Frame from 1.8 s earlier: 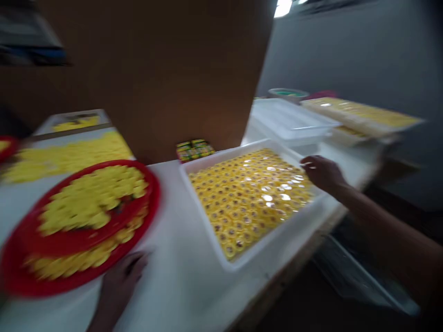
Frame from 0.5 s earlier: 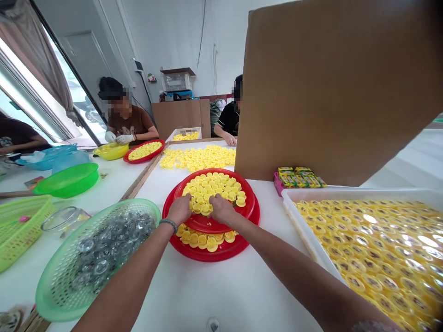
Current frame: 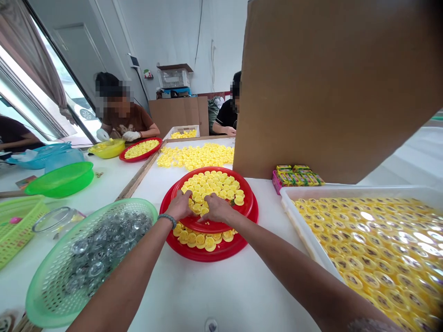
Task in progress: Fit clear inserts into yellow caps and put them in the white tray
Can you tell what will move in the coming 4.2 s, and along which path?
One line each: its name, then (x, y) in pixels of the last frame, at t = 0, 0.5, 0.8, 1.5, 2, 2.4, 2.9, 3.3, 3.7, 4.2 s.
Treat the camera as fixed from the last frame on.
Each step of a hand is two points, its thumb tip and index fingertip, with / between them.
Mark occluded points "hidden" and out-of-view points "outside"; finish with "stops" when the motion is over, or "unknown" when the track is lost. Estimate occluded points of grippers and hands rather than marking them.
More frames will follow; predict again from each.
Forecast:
yellow round cap: hidden hidden hidden hidden hidden (237, 298) (223, 316) (242, 324) stops
left hand: (196, 215)/(193, 196) (195, 218)/(196, 202) (200, 214)/(199, 204) (225, 231)/(226, 219) (252, 304)/(256, 287) (239, 308)/(239, 276) (234, 326)/(222, 311) (249, 310)/(230, 305) outside outside
right hand: (202, 221)/(205, 202) (205, 220)/(203, 205) (205, 219)/(202, 206) (237, 242)/(228, 222) (271, 311)/(257, 282) (269, 300)/(260, 280) outside outside outside outside

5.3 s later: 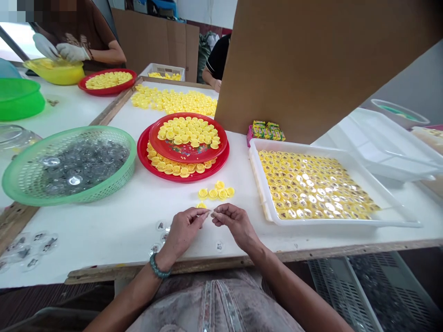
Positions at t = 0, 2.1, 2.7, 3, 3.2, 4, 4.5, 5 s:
yellow round cap: (201, 207) (205, 209) (203, 209) (206, 210) (206, 210) (221, 209) (223, 208) (226, 207)
yellow round cap: (204, 194) (204, 194) (204, 194) (204, 194) (204, 194) (204, 194) (195, 203) (199, 208)
clear printed insert: (210, 213) hidden (204, 209) (206, 209) (207, 209) (222, 208) (224, 207) (226, 206)
clear printed insert: (219, 246) (219, 246) (219, 246) (219, 246) (219, 246) (219, 246) (219, 246) (217, 229)
left hand: (205, 215)/(209, 212) (210, 217)/(203, 205) (201, 212)/(205, 209) (200, 210)/(208, 207) (200, 209)/(208, 207) (199, 207)/(203, 201) (199, 206)/(196, 189) (205, 213)/(201, 204)
right hand: (216, 213)/(216, 212) (221, 218)/(219, 210) (209, 211)/(201, 206) (210, 210)/(204, 208) (208, 212)/(207, 210) (221, 210)/(222, 207) (204, 204)/(197, 205) (217, 248)/(217, 251)

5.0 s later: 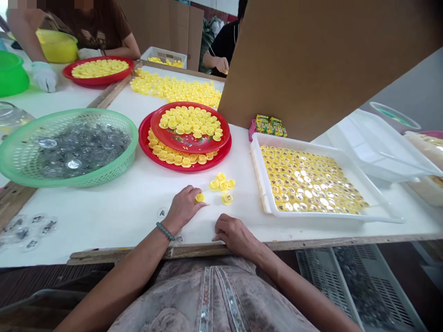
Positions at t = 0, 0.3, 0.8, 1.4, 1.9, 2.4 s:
clear printed insert: (217, 218) (216, 209) (205, 196) stops
left hand: (206, 202)/(202, 194) (206, 199)/(201, 193) (205, 195)/(206, 201) (200, 194)/(204, 197) (204, 196)/(202, 200) (200, 193)/(200, 194)
right hand: (217, 235)/(217, 238) (216, 212)/(214, 209) (212, 191)/(207, 184) (204, 197)/(201, 186) (204, 202)/(202, 192) (206, 202)/(203, 194)

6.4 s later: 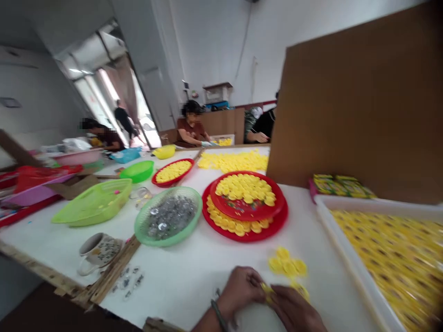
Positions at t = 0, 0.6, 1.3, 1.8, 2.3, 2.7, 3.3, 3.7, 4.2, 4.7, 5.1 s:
yellow round cap: (267, 291) (269, 291) (289, 289) stops
yellow round cap: hidden (277, 262) (261, 261) (248, 267) (247, 266) (247, 266) (245, 265) (251, 280) (250, 279) (252, 278) (253, 280)
clear printed insert: (269, 291) (270, 290) (289, 288) stops
clear printed insert: hidden hidden hidden (256, 294) (261, 288) (256, 286) (265, 284) (259, 281) (251, 277) stops
left hand: (267, 297)/(265, 285) (269, 299)/(263, 289) (262, 264)/(264, 259) (249, 263)/(246, 262) (261, 289)/(261, 289) (256, 288)/(256, 288) (247, 263)/(253, 258) (248, 270)/(256, 276) (249, 270)/(254, 272) (251, 274)/(255, 274) (253, 273)/(255, 274)

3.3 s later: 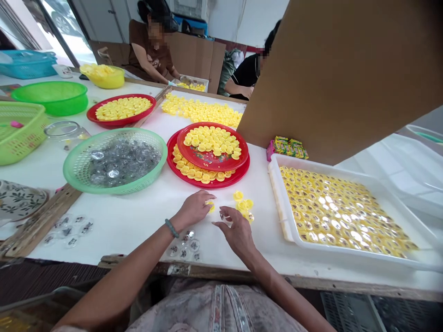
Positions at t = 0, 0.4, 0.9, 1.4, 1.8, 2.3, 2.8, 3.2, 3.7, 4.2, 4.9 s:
yellow round cap: (210, 207) (214, 217) (212, 216) (214, 215) (216, 216) (218, 216) (230, 222) (236, 224) stops
yellow round cap: (242, 206) (242, 206) (242, 206) (242, 206) (242, 206) (242, 206) (242, 206) (242, 206) (212, 211) (198, 206) (205, 211)
yellow round cap: (248, 204) (248, 204) (248, 204) (248, 204) (248, 204) (248, 204) (248, 204) (248, 202) (221, 205) stops
clear printed insert: (226, 219) (221, 217) (213, 215) (215, 215) (216, 215) (218, 216) (229, 221) (236, 222) stops
left hand: (211, 205)/(216, 201) (211, 210)/(216, 214) (211, 210)/(215, 211) (212, 212)/(215, 212) (214, 212)/(215, 212) (218, 212)/(213, 213) (226, 218)/(221, 219) (229, 206)/(227, 201) (215, 214)/(212, 205) (201, 210)/(200, 206) (196, 214)/(196, 212)
right hand: (217, 221)/(218, 211) (218, 220)/(217, 210) (217, 217)/(211, 218) (216, 221)/(212, 216) (218, 222)/(212, 218) (222, 225)/(216, 222) (226, 227)/(225, 231) (249, 204)/(248, 199) (224, 216)/(222, 209) (207, 244)/(200, 243) (214, 242)/(209, 243)

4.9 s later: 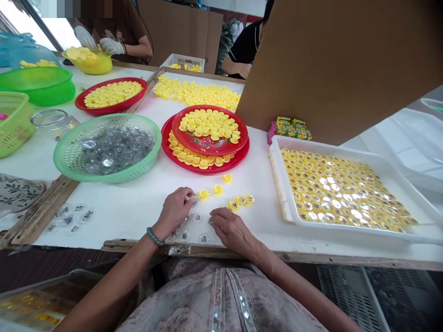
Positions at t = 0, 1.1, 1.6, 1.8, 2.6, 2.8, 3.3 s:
yellow round cap: (204, 195) (204, 195) (204, 195) (204, 195) (211, 210) stops
clear printed insert: (211, 221) (215, 213) (212, 210) (216, 210) (226, 213) (221, 211) (214, 210)
left hand: (195, 198)/(195, 196) (195, 207)/(198, 203) (211, 210)/(209, 210) (215, 207)/(213, 208) (199, 206)/(209, 200) (203, 206)/(213, 203) (207, 206)/(214, 206)
right hand: (214, 224)/(209, 225) (220, 207)/(217, 211) (213, 215)/(209, 206) (214, 214)/(213, 203) (221, 218)/(221, 209) (218, 215)/(215, 206) (216, 213)/(212, 212)

